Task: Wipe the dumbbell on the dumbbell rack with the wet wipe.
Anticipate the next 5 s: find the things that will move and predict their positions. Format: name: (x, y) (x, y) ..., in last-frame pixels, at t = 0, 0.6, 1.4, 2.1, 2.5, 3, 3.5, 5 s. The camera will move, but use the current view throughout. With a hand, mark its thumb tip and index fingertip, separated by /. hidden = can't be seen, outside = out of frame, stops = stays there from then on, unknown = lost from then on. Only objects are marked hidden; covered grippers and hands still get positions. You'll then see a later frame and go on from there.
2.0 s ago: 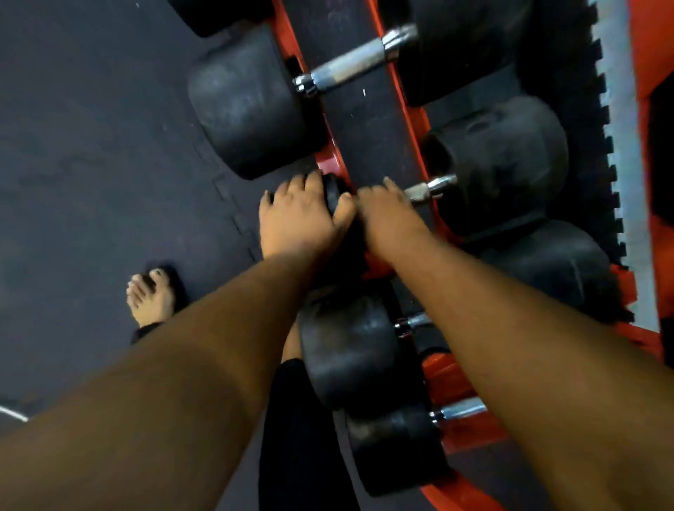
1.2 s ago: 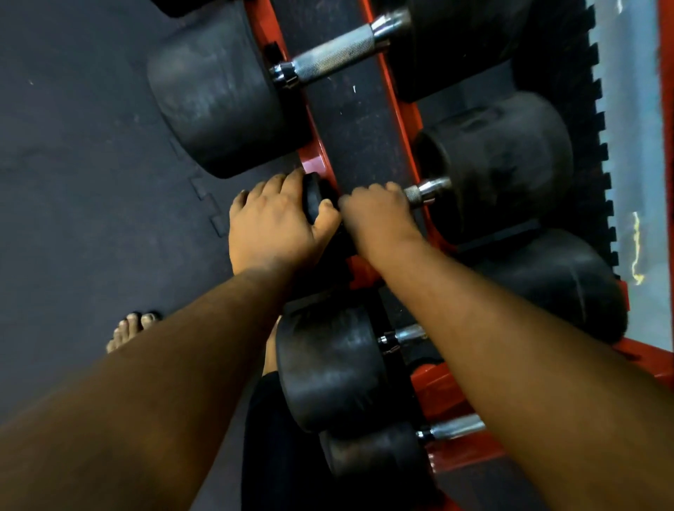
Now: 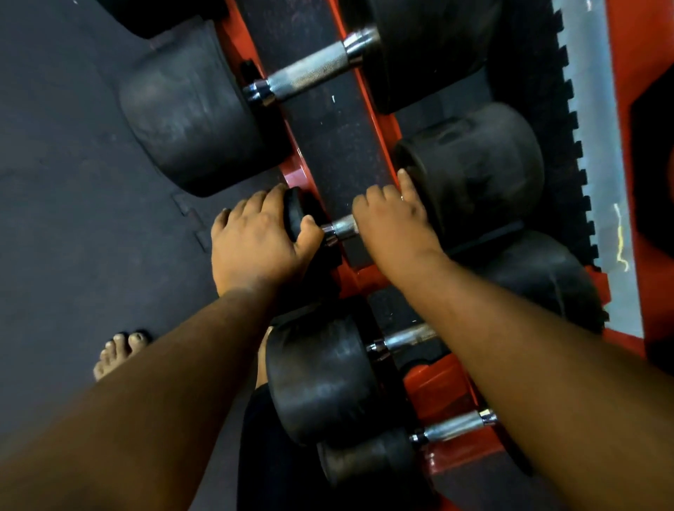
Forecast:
white wet wipe: hidden (392, 254) (376, 208) (368, 208) (342, 244) (384, 294) hidden hidden
left hand: (306, 215)/(280, 188) (307, 217)/(284, 188) (304, 217)/(279, 187) (305, 217)/(280, 188) (307, 218)/(281, 190) (333, 302)/(288, 241) (375, 348)/(340, 309) (370, 346)/(343, 307)
right hand: (375, 219)/(368, 213) (388, 261)/(405, 227) (380, 175)/(382, 184) (376, 180)/(370, 187) (320, 227)/(312, 243) (391, 305)/(382, 279) (398, 364)/(380, 331) (379, 333)/(376, 327)

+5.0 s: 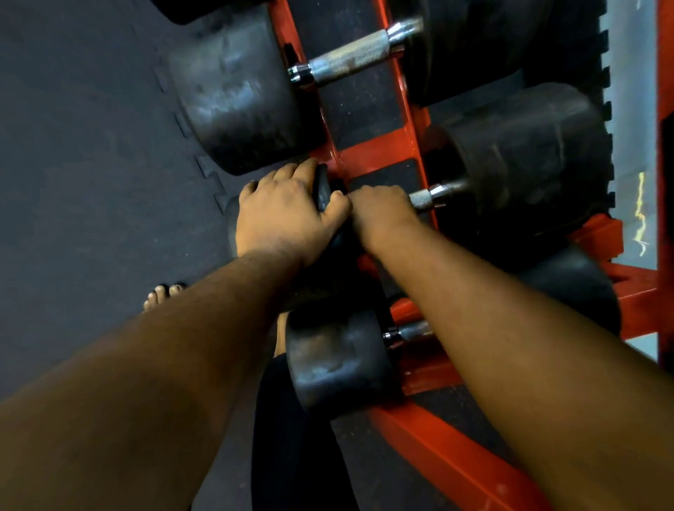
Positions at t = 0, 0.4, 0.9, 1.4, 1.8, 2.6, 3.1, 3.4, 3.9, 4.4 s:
right hand: (356, 213)/(355, 212) (362, 222)/(357, 213) (364, 210)/(361, 210) (357, 213)/(358, 216) (369, 215)/(365, 211) (410, 233)/(410, 188) unknown

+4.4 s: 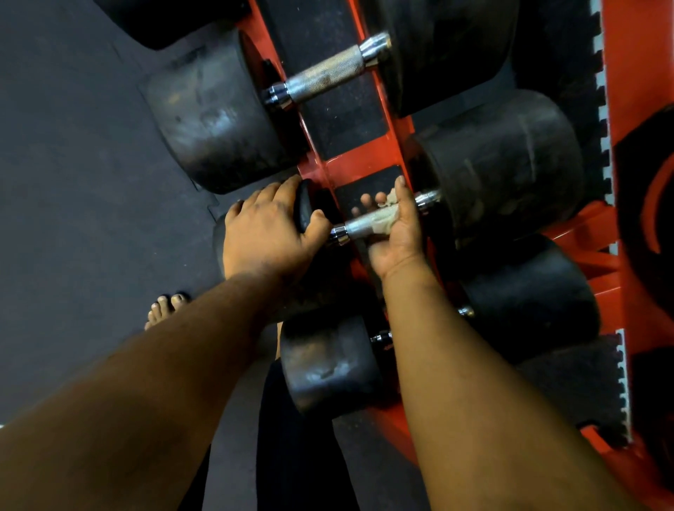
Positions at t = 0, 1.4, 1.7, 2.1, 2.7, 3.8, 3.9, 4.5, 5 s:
white wet wipe: (386, 215) (354, 237) (379, 305) hidden hidden hidden hidden hidden (441, 351)
left hand: (317, 213)/(295, 181) (320, 223)/(291, 185) (321, 338)/(304, 272) (362, 340)/(338, 311) stops
right hand: (394, 179)/(387, 189) (363, 280)/(342, 239) (401, 334)/(379, 289) (390, 346)/(381, 322) (387, 328)/(383, 326) (402, 343)/(398, 321) (411, 330)/(411, 313) (434, 324)/(430, 292) (454, 341)/(439, 344)

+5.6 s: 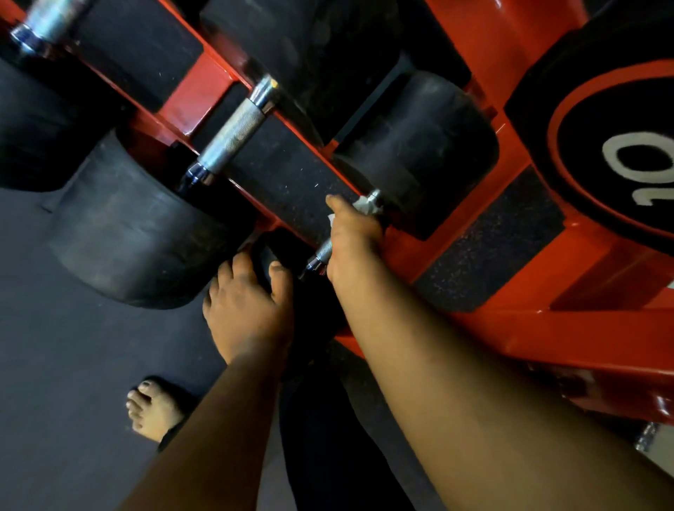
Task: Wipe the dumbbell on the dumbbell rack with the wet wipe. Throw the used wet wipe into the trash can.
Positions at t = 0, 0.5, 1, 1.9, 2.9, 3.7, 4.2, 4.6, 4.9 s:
white wet wipe: (352, 211) (333, 232) (329, 239) hidden hidden hidden hidden hidden hidden
right hand: (327, 192)/(344, 207) (334, 200)/(333, 210) (323, 205)/(325, 232) (322, 265)/(295, 244) unknown

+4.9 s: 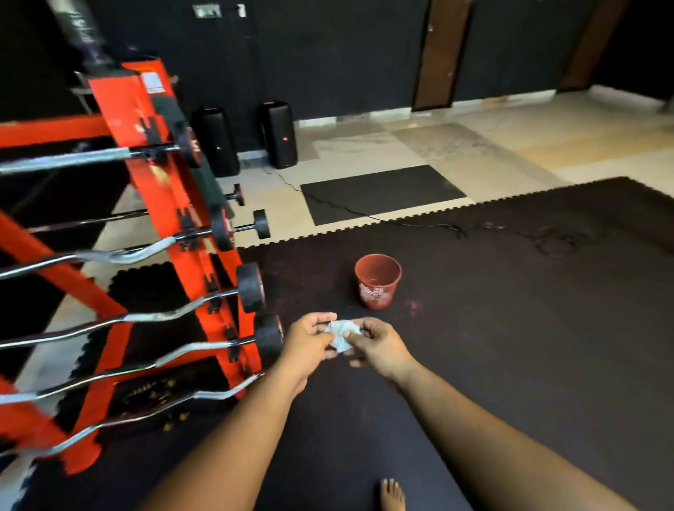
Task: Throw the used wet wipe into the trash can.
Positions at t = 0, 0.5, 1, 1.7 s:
white wet wipe: (342, 334) (408, 253) (402, 223) (382, 258)
left hand: (331, 339)/(336, 321) (390, 248)/(382, 246) (388, 221)/(382, 221) (369, 258)/(364, 260)
right hand: (346, 335)/(346, 331) (412, 252)/(412, 251) (404, 220)/(405, 223) (385, 255)/(386, 257)

